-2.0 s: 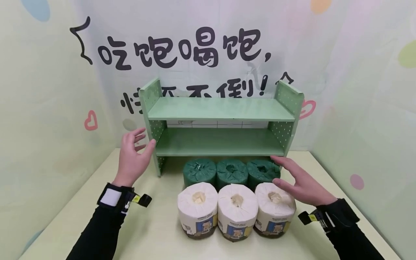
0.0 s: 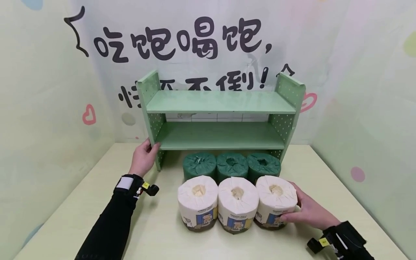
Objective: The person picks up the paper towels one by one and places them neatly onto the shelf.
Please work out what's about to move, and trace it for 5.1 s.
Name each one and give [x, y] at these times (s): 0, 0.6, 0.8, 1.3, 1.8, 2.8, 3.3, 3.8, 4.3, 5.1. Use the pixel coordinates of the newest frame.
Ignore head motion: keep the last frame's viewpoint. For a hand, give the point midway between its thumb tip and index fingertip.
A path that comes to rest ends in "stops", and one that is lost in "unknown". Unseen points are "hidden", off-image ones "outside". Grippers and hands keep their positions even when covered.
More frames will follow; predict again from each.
white wrapped paper roll: [276, 202] [277, 202] [277, 203] [280, 202] [284, 202] [290, 186] [282, 168] [272, 157] [269, 143] [266, 138]
right hand: [274, 198] [273, 200] [274, 199] [277, 198] [283, 195] [289, 179] [282, 161] [271, 151] [267, 137] [268, 130]

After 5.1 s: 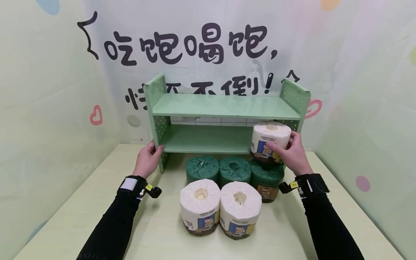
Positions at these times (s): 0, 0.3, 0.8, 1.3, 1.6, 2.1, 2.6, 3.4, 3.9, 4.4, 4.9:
white wrapped paper roll: [270, 143] [269, 141] [268, 139] [269, 139] [269, 138] [264, 134] stops
right hand: [272, 135] [269, 135] [269, 136] [271, 141] [269, 140] [265, 138] [265, 139] [262, 143] [258, 161] [252, 185] [245, 199]

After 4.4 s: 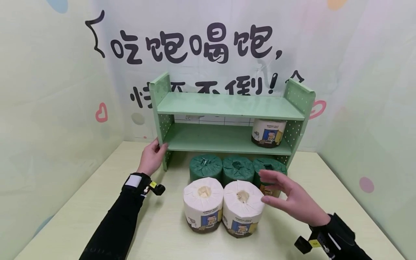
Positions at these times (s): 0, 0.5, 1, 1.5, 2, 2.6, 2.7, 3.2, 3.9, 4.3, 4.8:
right hand: [255, 184] [248, 198] [243, 204] [241, 205] [241, 205] [241, 205] [242, 205] [242, 205] [244, 204] [244, 204] [247, 202]

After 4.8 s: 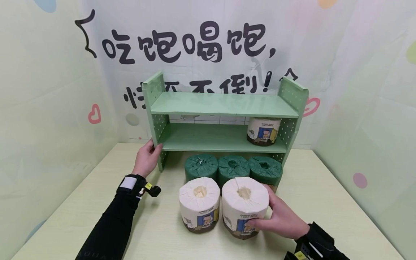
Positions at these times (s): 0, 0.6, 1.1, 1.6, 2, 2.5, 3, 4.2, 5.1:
white wrapped paper roll: [244, 207] [246, 201] [246, 192] [245, 178] [243, 171] [241, 156] [239, 146] [235, 138] [231, 133]
right hand: [243, 201] [245, 195] [245, 186] [244, 173] [242, 165] [239, 150] [237, 140] [235, 134] [233, 129]

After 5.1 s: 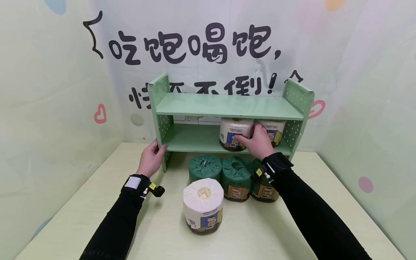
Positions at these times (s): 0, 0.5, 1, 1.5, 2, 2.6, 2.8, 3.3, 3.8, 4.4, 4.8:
right hand: [237, 130] [236, 128] [236, 127] [241, 132] [234, 146] [220, 178] [215, 188] [209, 198] [206, 204] stops

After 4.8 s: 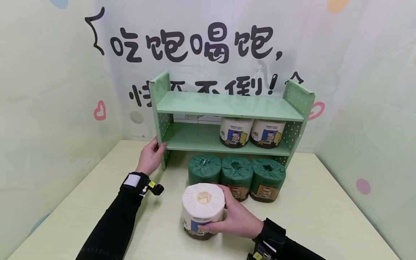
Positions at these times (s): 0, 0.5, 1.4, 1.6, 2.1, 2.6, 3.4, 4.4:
white wrapped paper roll: [203, 211] [204, 212] [205, 209] [204, 206] [203, 194] [203, 177] [205, 149] [200, 139]
right hand: [203, 203] [203, 205] [204, 200] [204, 197] [202, 185] [202, 168] [205, 143] [202, 134]

